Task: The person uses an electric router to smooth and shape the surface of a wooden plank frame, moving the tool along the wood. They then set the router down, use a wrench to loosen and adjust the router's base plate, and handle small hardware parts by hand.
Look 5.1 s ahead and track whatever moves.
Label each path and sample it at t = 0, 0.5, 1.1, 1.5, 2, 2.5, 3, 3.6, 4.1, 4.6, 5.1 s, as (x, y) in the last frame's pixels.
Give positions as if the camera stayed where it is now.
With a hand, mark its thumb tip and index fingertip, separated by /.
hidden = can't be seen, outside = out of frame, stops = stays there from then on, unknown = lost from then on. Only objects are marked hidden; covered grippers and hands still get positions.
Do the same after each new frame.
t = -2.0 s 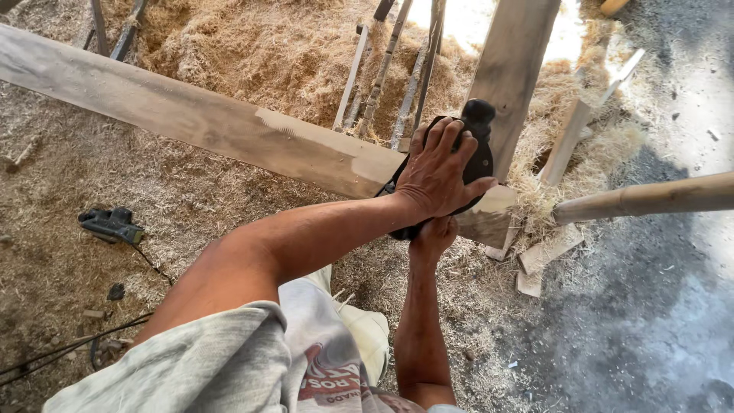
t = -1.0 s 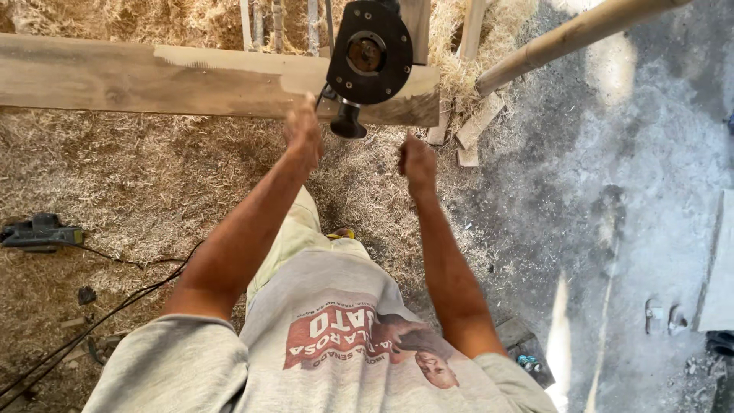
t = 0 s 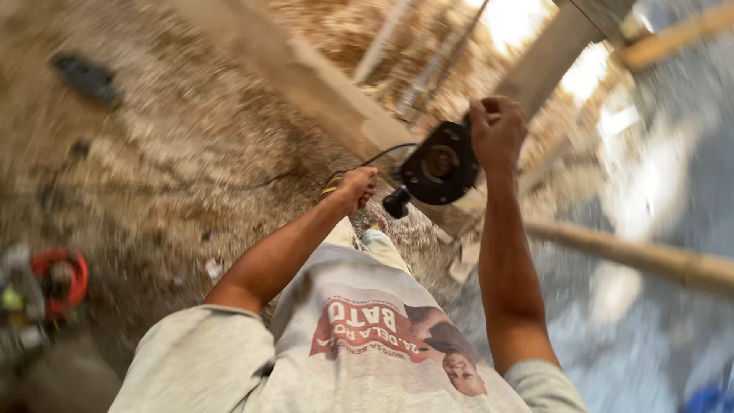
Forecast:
grey-green electric router with black handles: (440, 164) (429, 170) (429, 170) (429, 170) (422, 170) (437, 65) (482, 64) (525, 46) (519, 56) (519, 56) (536, 37)
left hand: (378, 168)/(379, 177) (287, 215)/(296, 220) (288, 266)/(302, 273) (361, 197)/(380, 221) (388, 199)/(401, 215) (397, 90)/(403, 71) (453, 48)/(460, 32) (481, 31)/(482, 21) (473, 42)/(470, 33) (473, 44)/(469, 35) (484, 22)/(482, 16)
right hand: (476, 101)/(484, 104) (284, 191)/(293, 178) (282, 209)/(299, 192) (450, 106)/(472, 94) (435, 122)/(444, 134) (477, 127)/(519, 86) (510, 99)/(515, 100) (540, 68)/(547, 72) (534, 80)/(541, 83) (531, 83)/(538, 88) (563, 47)/(566, 62)

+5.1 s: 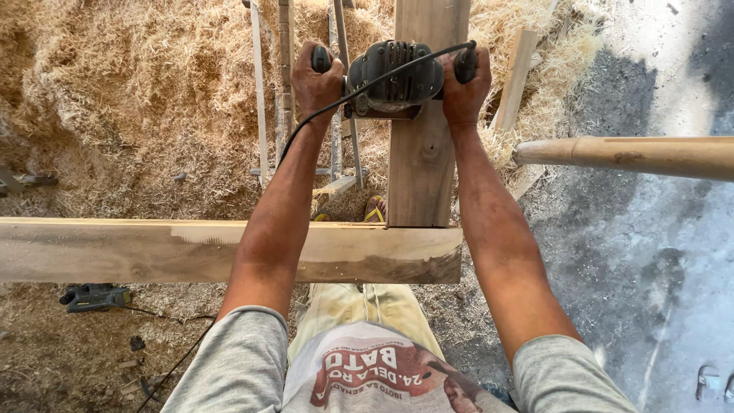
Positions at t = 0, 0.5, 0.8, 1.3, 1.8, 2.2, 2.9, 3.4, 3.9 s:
grey-green electric router with black handles: (393, 78) (396, 71) (394, 75) (394, 81) (394, 82) (395, 83) (350, 102) (224, 191) (146, 223)
left hand: (333, 56)/(324, 56) (331, 59)/(324, 57) (331, 62)/(324, 61) (334, 65)/(326, 63) (334, 65)/(326, 62) (335, 66)/(327, 61) (298, 82)/(291, 80) (213, 157)/(204, 152) (154, 172)/(147, 164)
right hand: (441, 36)/(459, 48) (441, 35)/(458, 43) (435, 38)/(456, 47) (438, 43)/(458, 52) (433, 48)/(448, 54) (437, 51)/(448, 53) (404, 74)/(413, 69) (310, 185)/(313, 183) (245, 219)/(242, 216)

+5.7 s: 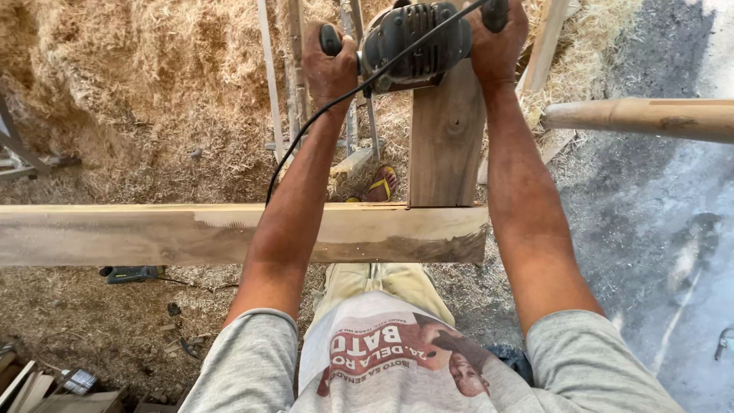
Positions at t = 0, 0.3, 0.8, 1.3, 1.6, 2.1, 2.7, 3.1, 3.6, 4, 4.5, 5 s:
grey-green electric router with black handles: (414, 44) (413, 46) (420, 55) (422, 62) (422, 66) (422, 72) (423, 81) (425, 86) (420, 102) (419, 105) stops
left hand: (344, 35)/(334, 36) (347, 33)/(334, 36) (353, 36)/(343, 39) (355, 42)/(346, 45) (356, 47)/(346, 48) (356, 53)/(347, 54) (355, 61)/(348, 62) (358, 70)/(350, 70) (353, 82)/(347, 81) (354, 84)/(347, 84) stops

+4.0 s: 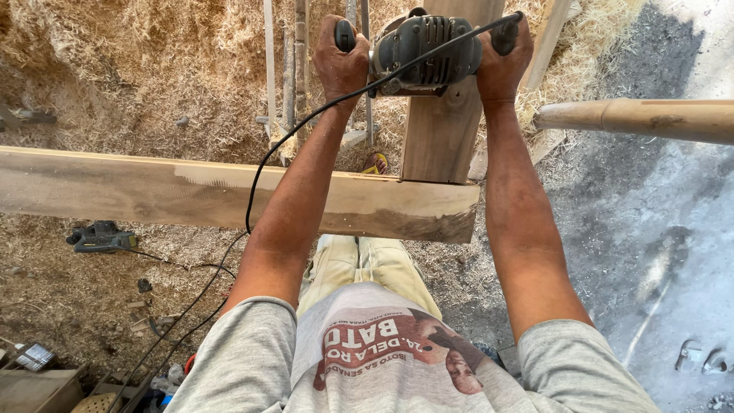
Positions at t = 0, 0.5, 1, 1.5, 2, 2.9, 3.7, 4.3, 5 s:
grey-green electric router with black handles: (425, 53) (425, 56) (424, 58) (424, 58) (424, 60) (424, 76) (420, 77) (422, 75) (416, 73)
left hand: (357, 28)/(350, 26) (358, 30)/(350, 28) (356, 33)/(349, 31) (355, 32)/(348, 29) (357, 34)/(350, 32) (357, 47)/(349, 47) (355, 51)/(346, 53) (357, 49)/(348, 47) (353, 33)/(346, 31)
right hand: (483, 17)/(494, 21) (481, 19)/(492, 25) (478, 20)/(492, 28) (477, 18)/(493, 27) (478, 23)/(493, 33) (477, 42)/(492, 51) (473, 44)/(493, 48) (475, 47)/(496, 55) (470, 39)/(485, 46)

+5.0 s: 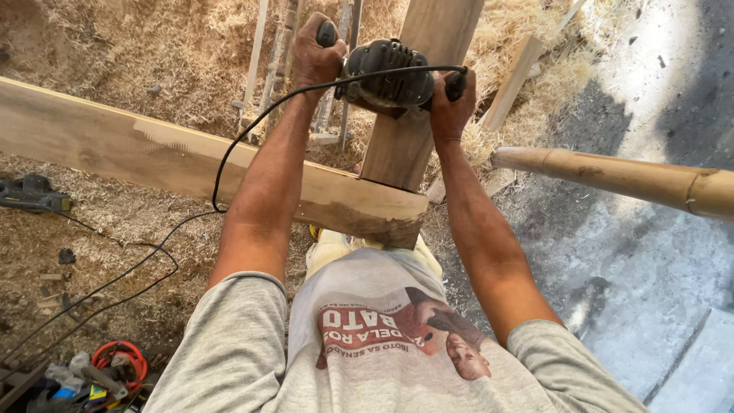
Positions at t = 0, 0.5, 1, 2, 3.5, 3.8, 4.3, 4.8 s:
grey-green electric router with black handles: (388, 77) (349, 62) (320, 116) (276, 133) (290, 122) (349, 92) (387, 108) (397, 115)
small metal router bit part: hidden hidden (315, 184) (264, 199) hidden (314, 157) (368, 173) (379, 175)
left hand: (340, 31)/(333, 26) (289, 11)/(290, 22) (266, 100)/(264, 108) (231, 124)/(233, 133) (243, 95)/(244, 101) (297, 72)/(296, 83) (341, 100)/(334, 108) (352, 108)/(351, 114)
right hand: (436, 58)/(446, 66) (403, 42)/(408, 62) (364, 118)/(373, 136) (306, 143)/(313, 162) (304, 144)/(312, 158) (379, 112)/(383, 133) (435, 109)/(433, 126) (443, 180)/(436, 175)

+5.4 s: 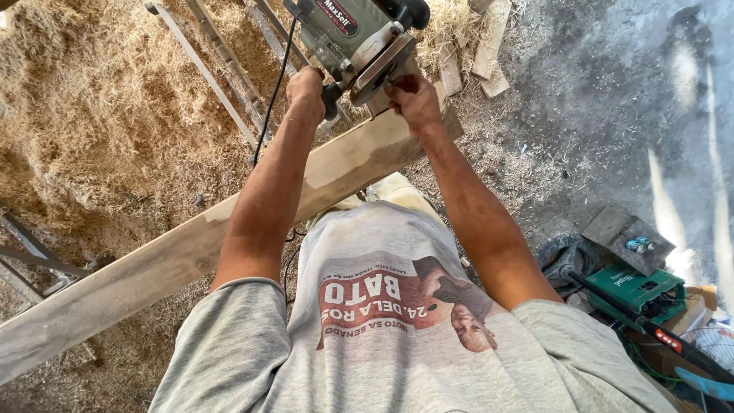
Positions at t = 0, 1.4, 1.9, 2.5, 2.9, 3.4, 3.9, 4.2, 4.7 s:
grey-green electric router with black handles: (353, 37) (363, 50) (366, 58) (366, 62) (366, 54) (366, 54) (366, 54) hidden hidden
small metal router bit part: (390, 83) hidden hidden hidden (425, 70) (345, 194) (359, 349) outside outside
left hand: (324, 70)/(321, 72) (377, 109)/(367, 99) (365, 100)/(369, 106) (347, 105)/(318, 121) (335, 127)/(315, 132) (336, 197)/(335, 196) (362, 366)/(362, 359) outside/(390, 411) outside
right hand: (382, 82)/(389, 80) (433, 130)/(438, 133) (447, 140)/(448, 140) (412, 76)/(410, 72) (425, 66)/(431, 58) (350, 198)/(348, 187) (361, 354)/(356, 345) outside outside

